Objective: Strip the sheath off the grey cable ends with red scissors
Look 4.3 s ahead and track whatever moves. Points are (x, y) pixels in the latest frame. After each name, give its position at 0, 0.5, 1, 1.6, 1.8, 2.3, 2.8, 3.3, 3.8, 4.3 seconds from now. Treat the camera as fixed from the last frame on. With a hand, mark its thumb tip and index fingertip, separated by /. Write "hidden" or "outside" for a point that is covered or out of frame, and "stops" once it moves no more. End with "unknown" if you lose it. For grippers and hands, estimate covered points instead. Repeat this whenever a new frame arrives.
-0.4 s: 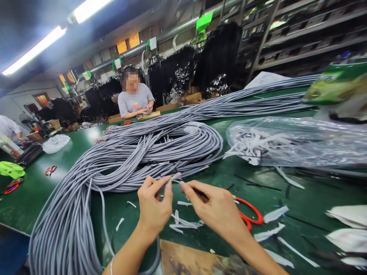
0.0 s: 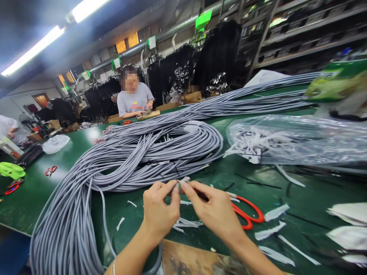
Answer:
grey cable: (161, 249) (162, 242) (160, 247) (158, 246) (161, 242) (164, 241) (166, 239) (171, 239) stops
left hand: (175, 187)/(180, 182) (169, 181)/(172, 182) (169, 187)/(173, 184) (166, 185)/(170, 186) (162, 179)/(171, 189) (170, 185)/(180, 196) (167, 180)/(174, 183) (177, 188)/(183, 185) (175, 186)/(178, 192) (177, 187)/(180, 195)
right hand: (182, 182)/(179, 194) (185, 186)/(182, 195) (186, 187)/(182, 194) (177, 203)/(174, 211) (180, 193)/(178, 201) (185, 187)/(184, 195) (189, 185)/(188, 195) (189, 184)/(182, 184) (187, 185)/(180, 186) (182, 188)/(175, 187)

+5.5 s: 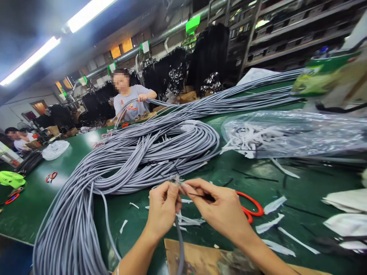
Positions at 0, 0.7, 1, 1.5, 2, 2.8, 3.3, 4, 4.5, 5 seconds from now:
grey cable: (180, 237) (180, 240) (176, 233) (166, 237) (163, 247) (178, 239) (187, 234) (177, 231) (177, 241) (182, 239)
thin black pick tool: (204, 196) (210, 189) (207, 190) (203, 192) hidden hidden hidden hidden (204, 197) (211, 197)
left hand: (179, 182)/(185, 196) (187, 187)/(190, 197) (179, 183)/(183, 188) (170, 184)/(171, 185) (170, 189)/(177, 187) (186, 191)/(187, 208) (193, 193)/(191, 201) (180, 182)/(177, 191) (185, 192)/(185, 197) (186, 192)/(187, 207)
right hand: (186, 185)/(183, 192) (185, 181)/(187, 189) (190, 176)/(189, 179) (187, 182)/(182, 183) (182, 190)/(178, 195) (185, 190)/(179, 173) (184, 185)/(192, 195) (180, 188)/(181, 194) (187, 183)/(184, 192) (190, 182)/(195, 201)

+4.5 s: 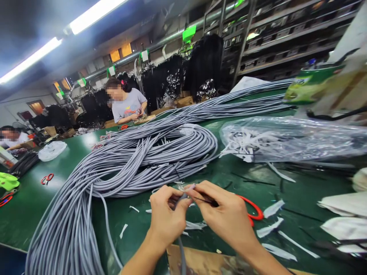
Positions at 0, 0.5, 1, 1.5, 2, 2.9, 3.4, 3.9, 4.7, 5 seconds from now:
grey cable: (181, 247) (188, 245) (185, 246) (184, 253) (184, 252) (178, 244) (186, 248) (181, 252) (174, 251) (175, 250)
thin black pick tool: (208, 202) (215, 201) (214, 204) (202, 211) hidden hidden hidden hidden hidden (213, 202)
left hand: (187, 197)/(188, 201) (191, 197)/(191, 212) (191, 196)/(187, 214) (181, 186)/(180, 185) (181, 187)/(176, 173) (181, 193)/(194, 199) (200, 202)/(201, 199) (191, 200)/(199, 207) (186, 200)/(197, 201) (187, 197)/(193, 202)
right hand: (190, 187)/(188, 196) (194, 186)/(199, 206) (187, 193)/(185, 201) (183, 193)/(187, 208) (185, 189)/(178, 189) (189, 184)/(183, 187) (191, 184)/(190, 189) (186, 187)/(197, 202) (188, 183)/(203, 203) (188, 187)/(196, 207)

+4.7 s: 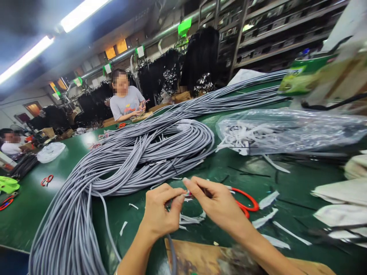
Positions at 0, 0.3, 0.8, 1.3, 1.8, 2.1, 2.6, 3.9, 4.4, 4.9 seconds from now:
grey cable: (171, 246) (172, 244) (173, 242) (172, 237) (174, 236) (181, 235) (185, 235) (178, 241) (168, 229) (169, 227)
red-handled scissors: (242, 200) (242, 200) (242, 200) (242, 200) (242, 200) (242, 200) (242, 200) (242, 200) (242, 200) (208, 187)
thin black pick tool: hidden (207, 197) (203, 203) (210, 212) (211, 204) (211, 204) hidden (198, 207) (187, 213) (183, 217)
left hand: (183, 196)/(193, 196) (183, 193)/(189, 198) (178, 188)/(184, 194) (181, 193)/(176, 209) (180, 189)/(179, 204) (183, 186)/(184, 192) (189, 193)/(190, 192) (176, 186)/(179, 180) (160, 173)/(159, 169) (164, 179)/(166, 184)
right hand: (183, 179)/(199, 198) (184, 183)/(192, 202) (180, 187)/(182, 198) (181, 198)/(183, 209) (185, 187)/(180, 186) (183, 184)/(180, 187) (186, 185)/(183, 190) (182, 183)/(184, 198) (174, 212)/(177, 212) (216, 187)/(217, 190)

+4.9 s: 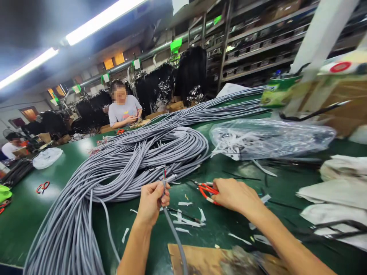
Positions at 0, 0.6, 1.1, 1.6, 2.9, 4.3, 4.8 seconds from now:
grey cable: (174, 231) (172, 230) (173, 234) (179, 234) (181, 230) (184, 238) (190, 241)
red-handled scissors: (208, 190) (190, 194) (189, 196) hidden (208, 196) (208, 204) (214, 192)
left hand: (167, 182)/(169, 189) (165, 181)/(167, 189) (170, 184)/(171, 193) (179, 186)/(178, 193) (178, 189)/(179, 188) (174, 182)/(176, 197) (188, 192)/(177, 190)
right hand: (215, 192)/(216, 195) (178, 188)/(183, 188) (181, 188)/(182, 192) unknown

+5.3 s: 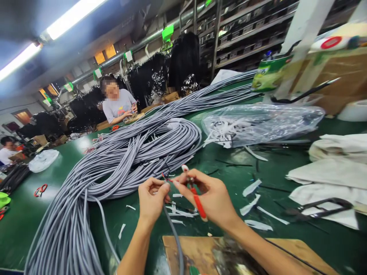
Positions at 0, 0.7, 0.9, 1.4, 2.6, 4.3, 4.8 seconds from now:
grey cable: (174, 231) (178, 232) (180, 234) (168, 233) (165, 235) outside outside
red-handled scissors: (197, 199) (199, 183) (200, 183) (197, 196) (187, 199) (206, 193) (211, 190)
left hand: (174, 183)/(166, 188) (178, 188)/(174, 180) (175, 189)/(177, 180) (155, 190)/(166, 197) (154, 195)/(170, 200) outside (126, 176)/(127, 174)
right hand: (174, 181)/(179, 183) (174, 180)/(182, 180) (175, 178)/(184, 181) (169, 184)/(178, 187) (175, 187)/(176, 188) (194, 180)/(204, 192) (169, 207)/(170, 204)

